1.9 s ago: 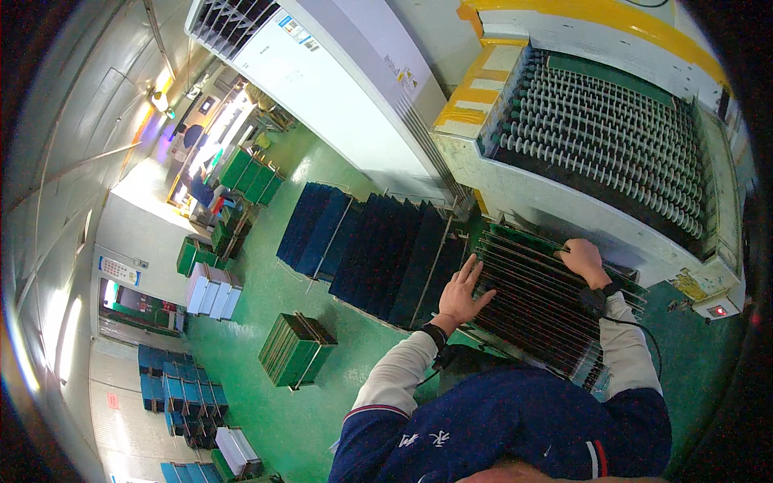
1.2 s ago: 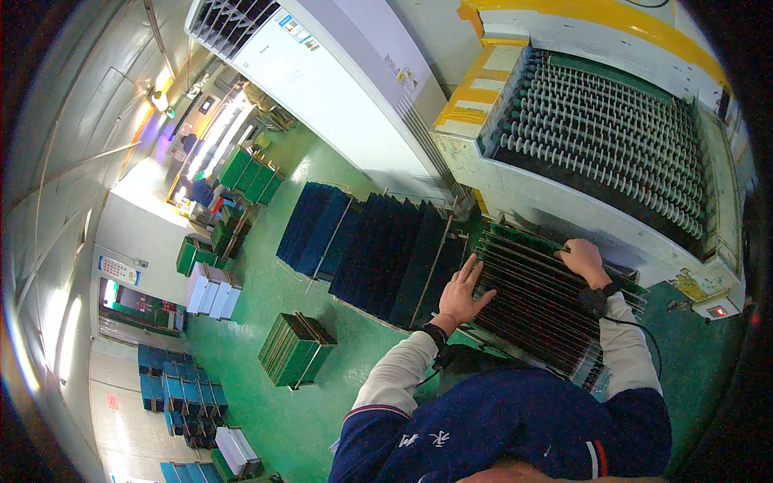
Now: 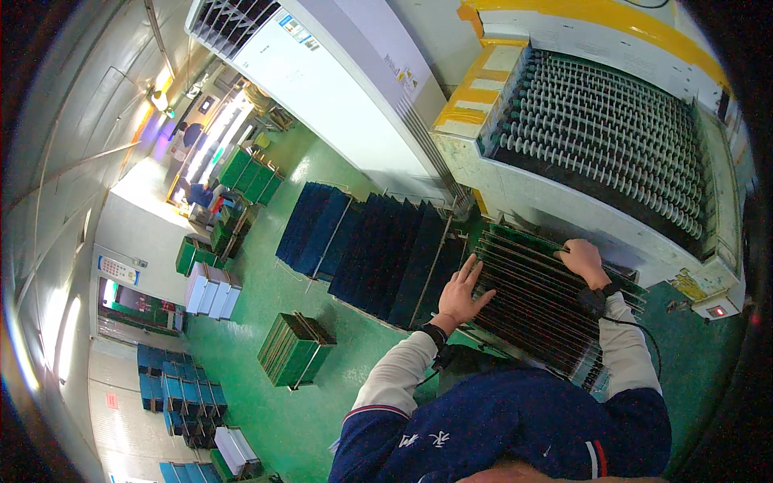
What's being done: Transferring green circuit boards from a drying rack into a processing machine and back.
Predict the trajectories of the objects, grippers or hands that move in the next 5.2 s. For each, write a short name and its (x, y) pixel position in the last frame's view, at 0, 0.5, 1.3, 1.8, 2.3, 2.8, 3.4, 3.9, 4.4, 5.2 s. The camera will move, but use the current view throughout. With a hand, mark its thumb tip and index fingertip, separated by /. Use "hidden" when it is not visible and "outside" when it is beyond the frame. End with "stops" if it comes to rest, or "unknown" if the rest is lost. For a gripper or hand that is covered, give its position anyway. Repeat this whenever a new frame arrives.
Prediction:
green circuit board: (556, 252) (556, 253) (555, 253) (556, 254) (558, 254) (593, 165) (624, 126) (608, 94) (605, 88) (605, 88)
right hand: (556, 255)/(567, 253) (556, 255)/(567, 253) (556, 255)/(567, 253) (557, 256)/(568, 254) (559, 256)/(568, 256) (654, 171)/(659, 171) (647, 158)/(645, 161) (619, 125)/(611, 132) (549, 222)/(550, 226) (557, 267)/(566, 266)

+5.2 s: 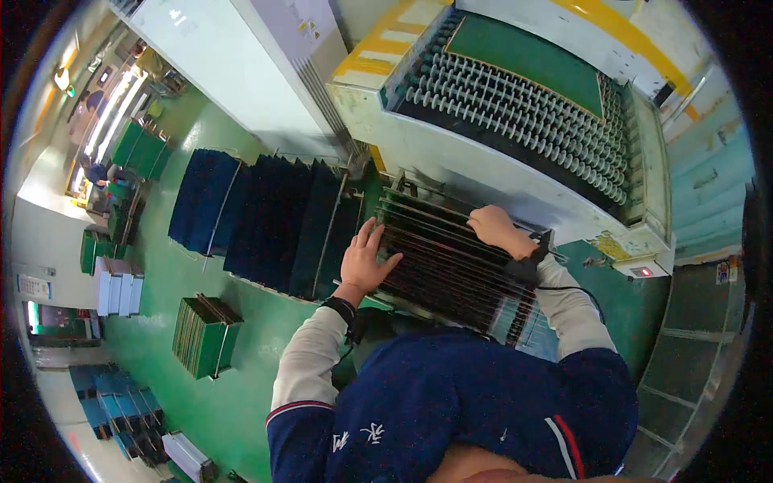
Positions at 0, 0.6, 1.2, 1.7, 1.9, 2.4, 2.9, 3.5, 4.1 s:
green circuit board: (461, 221) (548, 95) (534, 129) (534, 119) (533, 118) (531, 114) (527, 112) (507, 99) (507, 99)
right hand: (465, 225)/(475, 224) (634, 132)/(629, 129) (539, 197)/(530, 199) (534, 187)/(522, 194) (533, 183)/(522, 190) (531, 178)/(519, 186) (532, 173)/(521, 179) (475, 222)/(480, 220) (474, 228)/(483, 226)

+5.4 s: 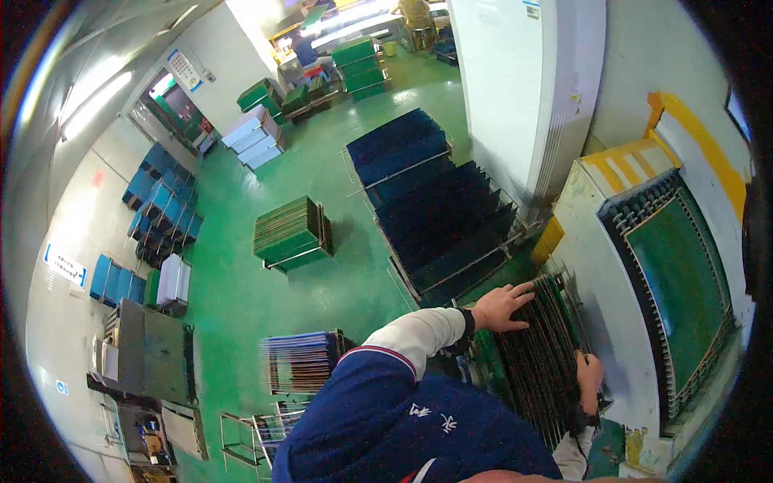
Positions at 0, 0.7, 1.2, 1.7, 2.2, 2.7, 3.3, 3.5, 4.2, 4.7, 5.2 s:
green circuit board: (577, 342) (579, 341) (587, 343) (588, 344) (590, 344) (591, 342) stops
right hand: (580, 352)/(584, 362) (587, 350)/(591, 359) (594, 351)/(598, 361) (594, 353)/(598, 367) (596, 354)/(600, 368) (595, 353)/(598, 367) (595, 351)/(599, 363) (594, 352)/(598, 363) (601, 350)/(605, 365) stops

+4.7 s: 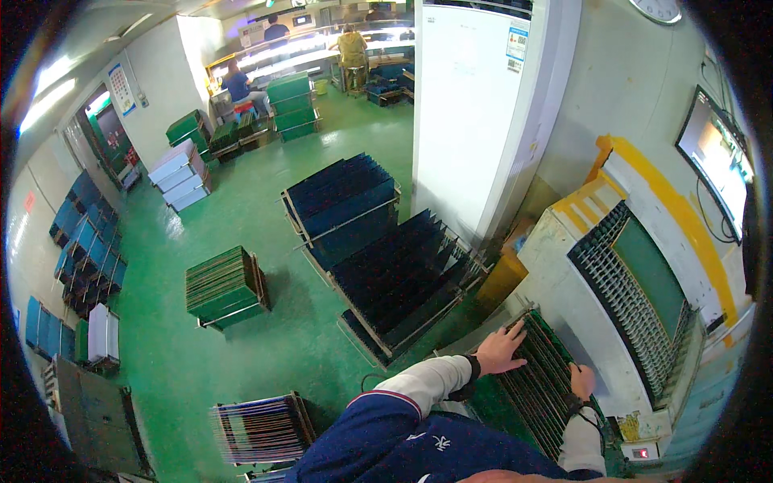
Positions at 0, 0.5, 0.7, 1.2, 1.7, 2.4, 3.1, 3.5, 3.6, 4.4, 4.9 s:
green circuit board: (565, 359) (567, 358) (563, 356) (566, 358) (566, 356) (565, 357) (565, 356) (564, 358) (562, 358) (616, 338) (649, 305)
left hand: (523, 362)/(524, 331) (522, 362)/(523, 332) (520, 361)/(520, 331) (523, 362)/(522, 331) (521, 361)/(523, 331) (521, 363)/(522, 331) (520, 363)/(521, 332) (521, 363)/(521, 331) (520, 363)/(521, 332) (510, 366)/(513, 334) (506, 364)/(509, 331)
right hand: (574, 363)/(578, 373) (574, 364)/(580, 376) (571, 363)/(576, 373) (571, 366)/(576, 372) (570, 365)/(575, 374) (572, 365)/(576, 373) (571, 365)/(577, 372) (569, 366)/(574, 373) (569, 366)/(574, 373) (646, 358)/(647, 367) (645, 361)/(645, 358)

